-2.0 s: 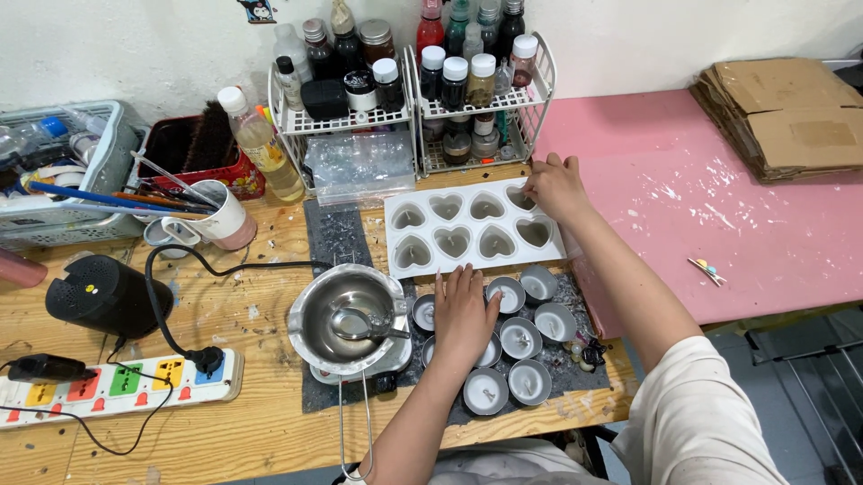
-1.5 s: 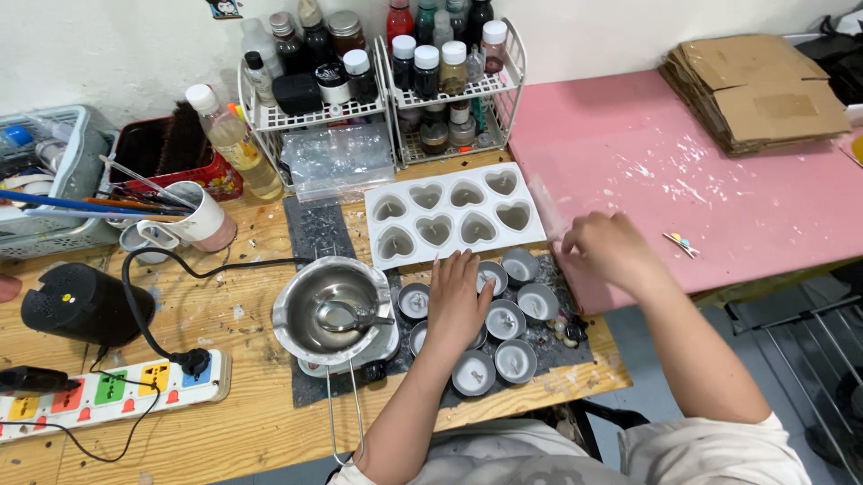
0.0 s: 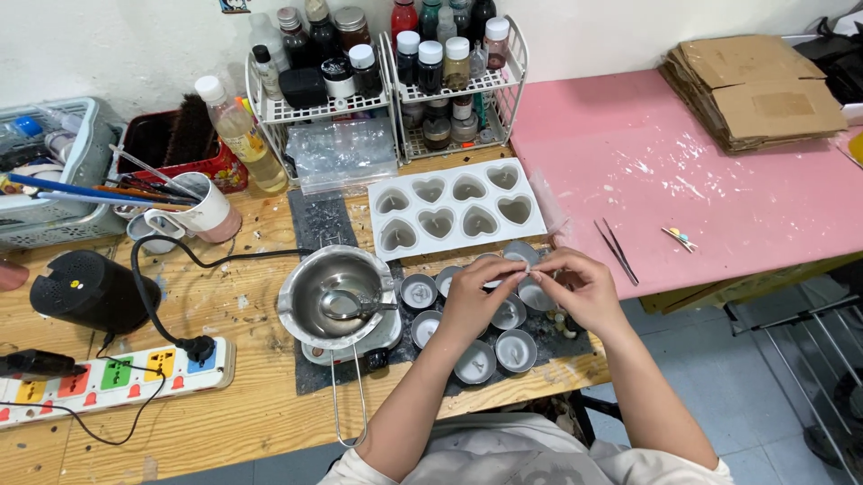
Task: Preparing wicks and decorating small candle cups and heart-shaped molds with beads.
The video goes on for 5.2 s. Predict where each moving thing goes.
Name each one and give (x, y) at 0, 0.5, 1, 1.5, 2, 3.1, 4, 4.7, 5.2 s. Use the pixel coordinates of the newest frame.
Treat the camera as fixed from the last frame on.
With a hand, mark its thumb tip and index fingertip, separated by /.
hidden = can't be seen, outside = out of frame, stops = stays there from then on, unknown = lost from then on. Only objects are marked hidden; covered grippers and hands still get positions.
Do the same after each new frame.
short candle wick: (529, 271) (530, 271) (531, 260) (513, 204) (510, 209) (508, 210) (509, 209) (514, 216) (514, 216)
left hand: (521, 279)/(524, 264) (522, 280)/(525, 267) (522, 278)/(518, 258) (493, 270)/(468, 249) (491, 269)/(464, 249) (490, 270)/(463, 252) (489, 271)/(465, 251) (500, 246)/(502, 229) (549, 356)/(549, 338)
right hand: (539, 280)/(537, 273) (541, 281)/(540, 271) (543, 271)/(543, 258) (520, 208)/(523, 203) (517, 208)/(516, 204) (517, 208)/(518, 206) (519, 211)/(517, 207) (553, 219)/(555, 212) (574, 329)/(579, 309)

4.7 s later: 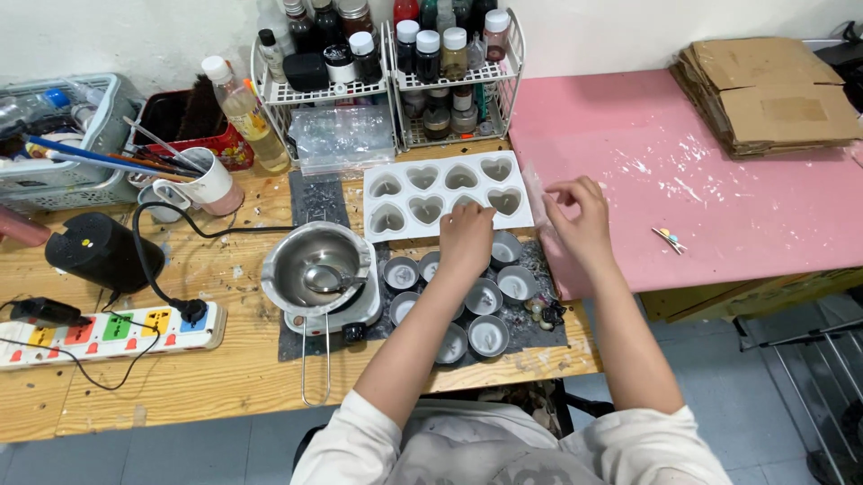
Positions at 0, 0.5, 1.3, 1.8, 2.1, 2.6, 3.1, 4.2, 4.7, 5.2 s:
left hand: (489, 228)/(492, 212) (522, 333)/(524, 316) (461, 375)/(464, 365) (459, 357)/(453, 336) (462, 350)/(454, 340) (448, 347)/(445, 340) (452, 345)/(446, 340) (454, 341)/(448, 333) (465, 358)/(447, 313) (470, 351)/(464, 323)
right hand: (542, 204)/(545, 197) (553, 312)/(558, 293) (565, 313)/(575, 298) (469, 334)/(461, 318) (466, 334)/(462, 321) (463, 337)/(460, 326) (455, 334)/(454, 327) (476, 322)/(486, 306) (519, 320)/(529, 302) (506, 334)/(506, 315)

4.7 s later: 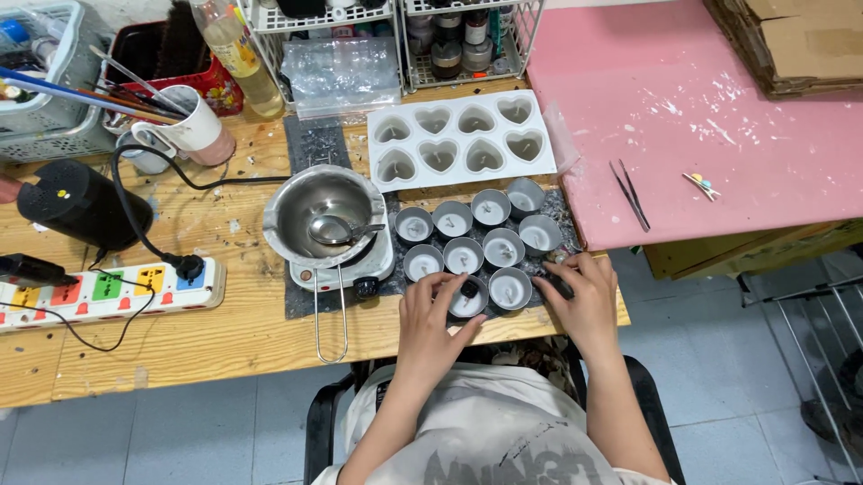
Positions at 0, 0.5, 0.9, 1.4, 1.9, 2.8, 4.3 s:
left hand: (482, 323)/(462, 275) (487, 316)/(481, 286) (519, 319)/(501, 276) (510, 307)/(506, 297) (502, 294)/(497, 291) (494, 301)/(493, 287) (515, 318)/(495, 288)
right hand: (537, 283)/(548, 265) (525, 297)/(525, 278) (526, 290)/(528, 271) (529, 295)/(531, 281) (530, 296)/(533, 282) (519, 298)/(519, 284) (510, 291)/(516, 285)

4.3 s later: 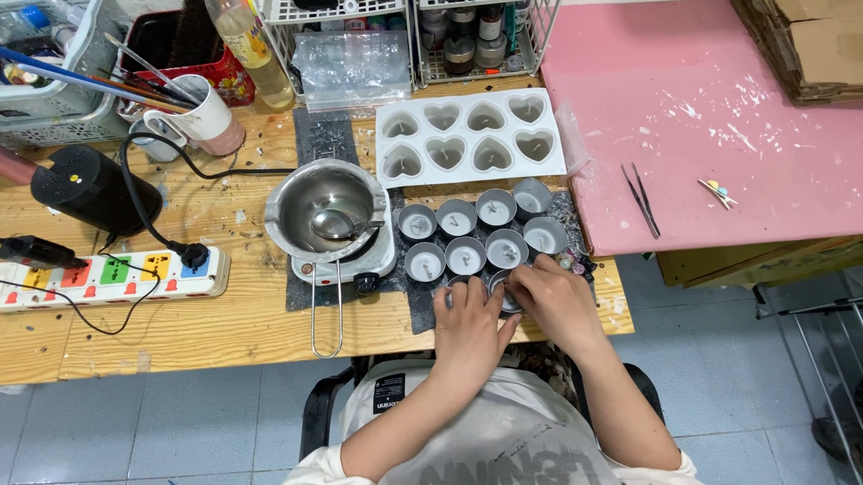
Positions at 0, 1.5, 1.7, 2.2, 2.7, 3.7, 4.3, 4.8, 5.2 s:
metal tweezers: (642, 201) (583, 284) (578, 287) (559, 298) (558, 296) (557, 296) (629, 290) (623, 289) (619, 280)
left hand: (516, 319)/(497, 288) (511, 309)/(507, 299) (510, 299)/(503, 297) (509, 292)/(504, 286) (507, 289)/(504, 283) (509, 288)/(505, 285) (526, 318)/(515, 272) (519, 316)/(515, 263) (513, 295)/(501, 252)
right hand: (512, 292)/(518, 285) (592, 289)/(595, 276) (572, 296)/(577, 281) (557, 297)/(557, 292) (552, 295)/(551, 291) (552, 296)/(550, 291) (617, 285)/(615, 282) (609, 283)/(614, 280) (610, 273)/(614, 270)

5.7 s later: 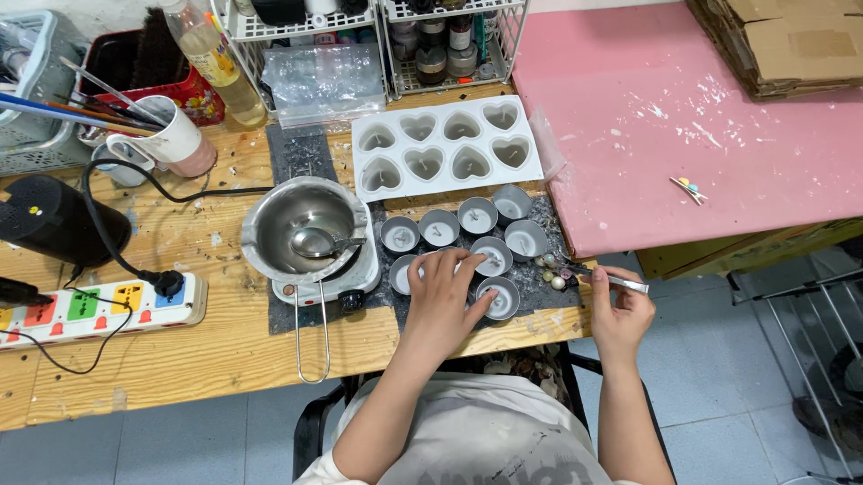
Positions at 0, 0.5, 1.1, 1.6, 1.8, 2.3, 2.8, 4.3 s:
metal tweezers: (608, 278) (612, 273) (515, 264) (564, 258) (601, 262) (626, 269) (621, 271) (551, 246)
left hand: (493, 297)/(480, 257) (488, 293)/(475, 253) (477, 284)/(477, 256) (476, 284)/(477, 261) (477, 285)/(478, 261) (494, 288)/(499, 263) (487, 280)/(482, 261) (505, 261)/(508, 237)
right hand: (597, 272)/(600, 268) (611, 269)/(608, 267) (507, 269)/(509, 259) (555, 263)/(556, 251) (586, 257)/(590, 251) (619, 266)/(624, 259) (612, 268)/(617, 261) (549, 246)/(554, 240)

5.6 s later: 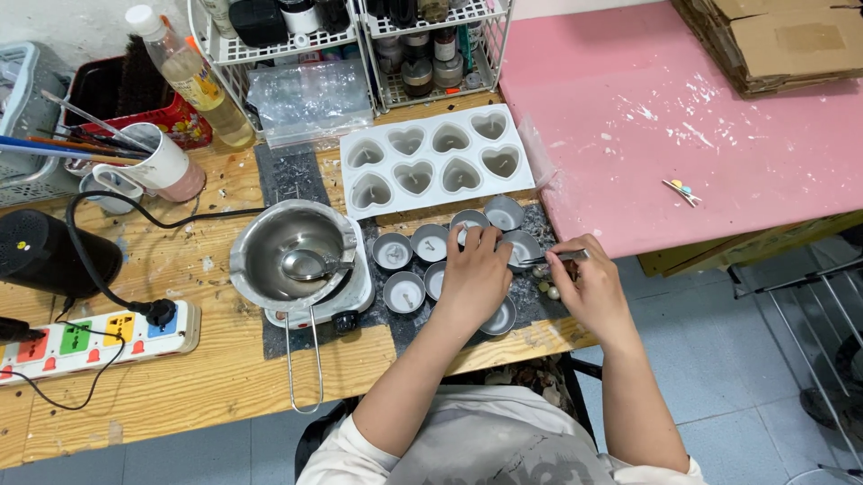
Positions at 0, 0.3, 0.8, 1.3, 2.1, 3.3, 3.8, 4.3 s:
metal tweezers: (553, 257) (552, 254) (558, 247) (577, 241) (616, 257) (605, 261) (596, 293) (589, 299)
left hand: (501, 271)/(503, 252) (509, 268)/(509, 252) (508, 255)/(512, 245) (502, 255)/(509, 247) (514, 239)/(513, 239) (508, 234)/(508, 234) (508, 232)/(510, 231) (488, 236)/(490, 225)
right hand: (550, 258)/(554, 252) (550, 255)/(553, 247) (555, 244)/(556, 236) (575, 235)/(579, 231) (608, 249)/(611, 246) (596, 259)/(597, 252) (581, 293)/(585, 287) (574, 299)/(580, 291)

